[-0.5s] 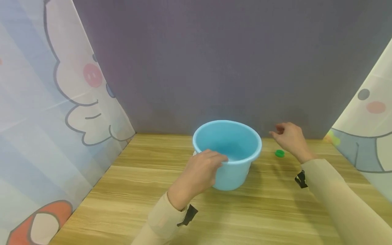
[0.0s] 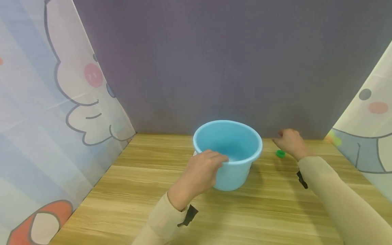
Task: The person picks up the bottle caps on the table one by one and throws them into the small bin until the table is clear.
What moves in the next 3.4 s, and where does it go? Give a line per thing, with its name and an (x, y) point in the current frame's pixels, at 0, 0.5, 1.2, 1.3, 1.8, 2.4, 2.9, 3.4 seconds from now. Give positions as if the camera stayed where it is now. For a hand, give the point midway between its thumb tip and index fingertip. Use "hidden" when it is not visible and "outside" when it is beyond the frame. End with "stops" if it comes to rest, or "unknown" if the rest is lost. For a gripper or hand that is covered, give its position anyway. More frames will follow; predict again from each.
green bottle cap: (281, 154) (281, 154) (279, 152) (279, 152) (278, 150) (276, 147) (276, 146) (273, 143)
right hand: (280, 137) (283, 148) (285, 157) (285, 158) (281, 157) (280, 148) (278, 147) (276, 144)

